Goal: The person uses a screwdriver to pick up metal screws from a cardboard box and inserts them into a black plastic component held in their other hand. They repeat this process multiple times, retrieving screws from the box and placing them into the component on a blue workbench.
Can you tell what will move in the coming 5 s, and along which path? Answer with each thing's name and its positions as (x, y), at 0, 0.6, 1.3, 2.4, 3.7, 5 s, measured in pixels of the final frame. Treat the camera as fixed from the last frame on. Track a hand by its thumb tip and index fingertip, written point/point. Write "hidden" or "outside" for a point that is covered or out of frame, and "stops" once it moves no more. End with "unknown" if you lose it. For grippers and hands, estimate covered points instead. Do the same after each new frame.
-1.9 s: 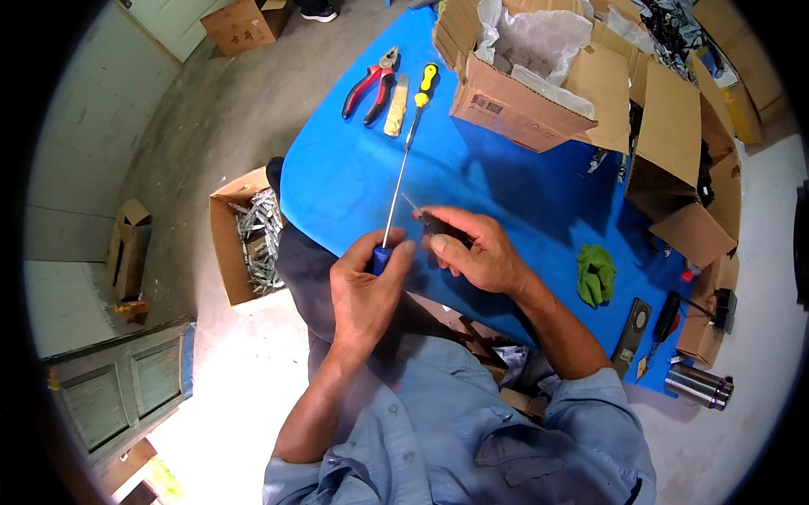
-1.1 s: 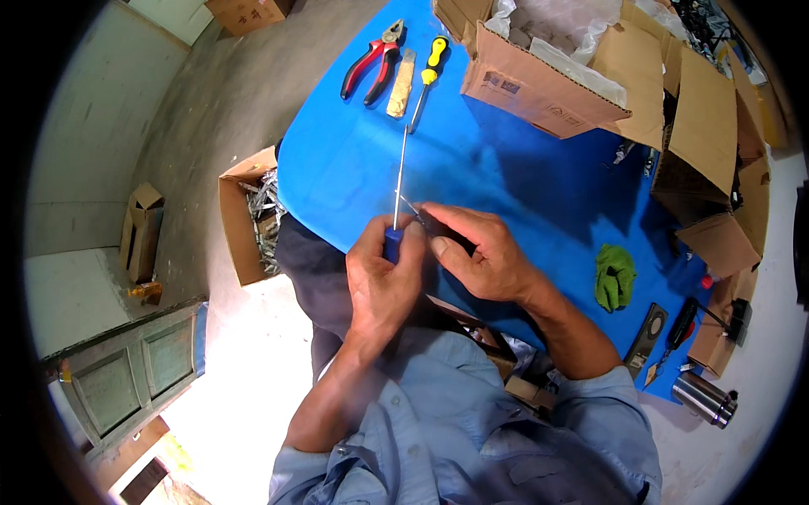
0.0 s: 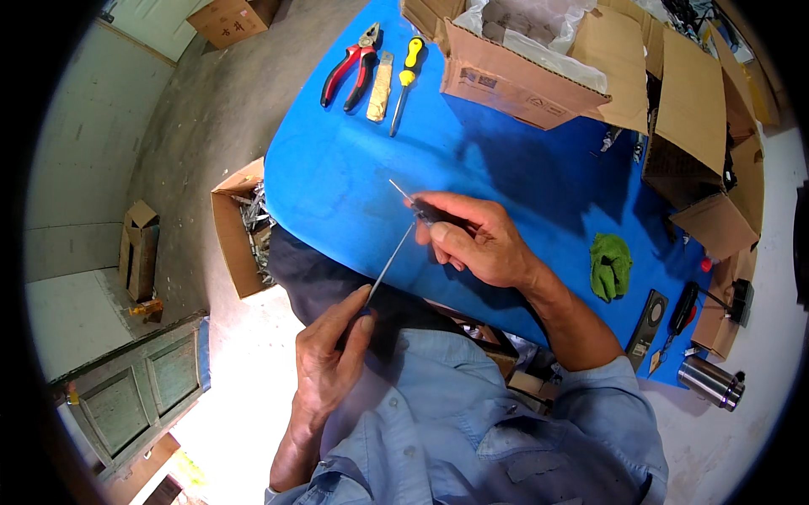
blue-handled screwdriver: (373, 290) (368, 289) (368, 288) (363, 295) (365, 295) (382, 213)
left hand: (366, 321)/(364, 291) (360, 318)/(359, 290) (359, 323)/(355, 294) (354, 317)/(351, 300) (357, 309)/(360, 299) (405, 226)/(400, 217)

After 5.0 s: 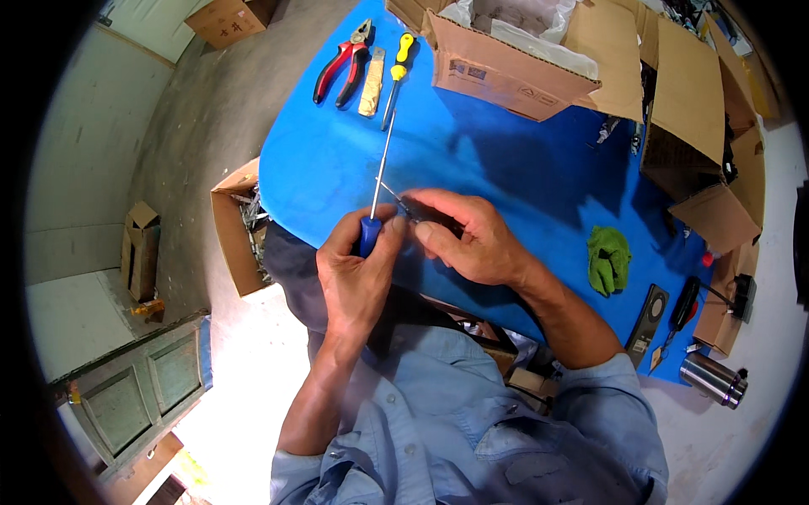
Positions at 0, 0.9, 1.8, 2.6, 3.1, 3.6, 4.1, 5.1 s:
blue-handled screwdriver: (374, 207) (318, 116) outside (355, 243) (363, 272) (360, 273) (357, 271) (355, 269)
black plastic component with metal pin: (430, 220) (425, 213) (425, 200) (442, 195) (436, 201) stops
left hand: (397, 219)/(392, 211) (351, 135)/(351, 150) outside (360, 274)/(348, 241) (350, 304)/(343, 274) (346, 304)/(344, 274) stops
right hand: (422, 233)/(404, 203) (415, 228)/(401, 201) (417, 214)/(395, 195) (444, 190)/(413, 171) (436, 200)/(405, 179) (434, 205)/(403, 184) stops

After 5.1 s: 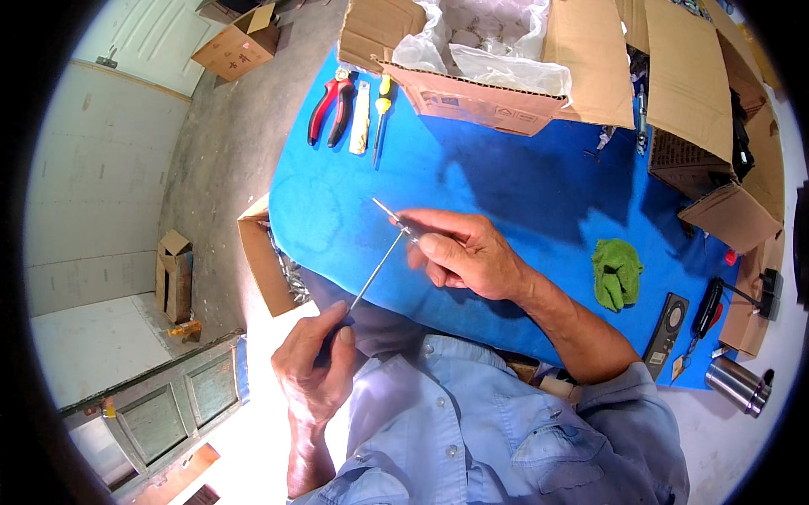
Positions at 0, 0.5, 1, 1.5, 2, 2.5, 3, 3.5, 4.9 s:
blue-handled screwdriver: (355, 302) (355, 303) (349, 307) (355, 307) (346, 316) (349, 313) (343, 319) (347, 317) (353, 314)
black plastic component with metal pin: (422, 236) (422, 238) (409, 243) (407, 243) (403, 249) (408, 247) (401, 253) (407, 251) (411, 248)
left hand: (344, 331)/(340, 306) (343, 332)/(340, 306) (343, 339)/(337, 314) (346, 338)/(344, 315) (341, 330)/(339, 315) (340, 339)/(337, 318) (325, 325)/(335, 320) (341, 341)/(335, 322) (344, 338)/(341, 317)
right hand: (420, 241)/(396, 217) (419, 244)/(395, 218) (415, 255)/(392, 219) (411, 264)/(400, 233) (407, 268)/(400, 234) (409, 269)/(409, 240) (407, 271)/(411, 254) (411, 270)/(412, 244) (413, 267)/(415, 246)

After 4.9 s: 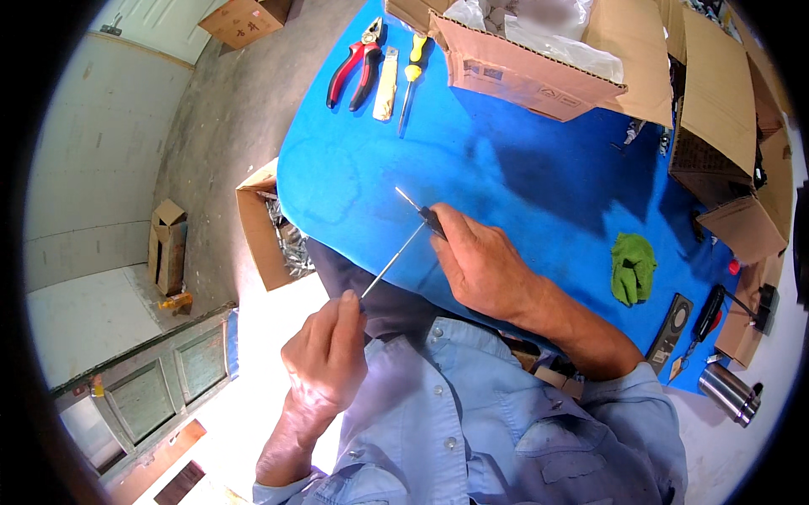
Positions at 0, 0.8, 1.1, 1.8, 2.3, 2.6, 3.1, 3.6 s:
blue-handled screwdriver: (367, 292) (361, 297) (360, 295) (336, 301) (344, 302) (349, 303) (357, 305) (370, 310)
black plastic component with metal pin: (434, 223) (429, 228) (429, 227) (443, 220) (467, 209) (460, 211) (454, 220) (444, 233)
left hand: (354, 316)/(355, 294) (356, 325)/(341, 301) (349, 316)/(345, 298) (342, 324)/(339, 306) outside/(631, 489) (479, 453)/(481, 400) (351, 344)/(338, 307) (364, 341)/(355, 314)
right hand: (434, 244)/(438, 222) (431, 248)/(433, 222) (431, 246)/(434, 223) (440, 236)/(435, 215) (459, 225)/(452, 211) (454, 226)/(447, 212) (444, 231)/(435, 216) (438, 249)/(429, 223)

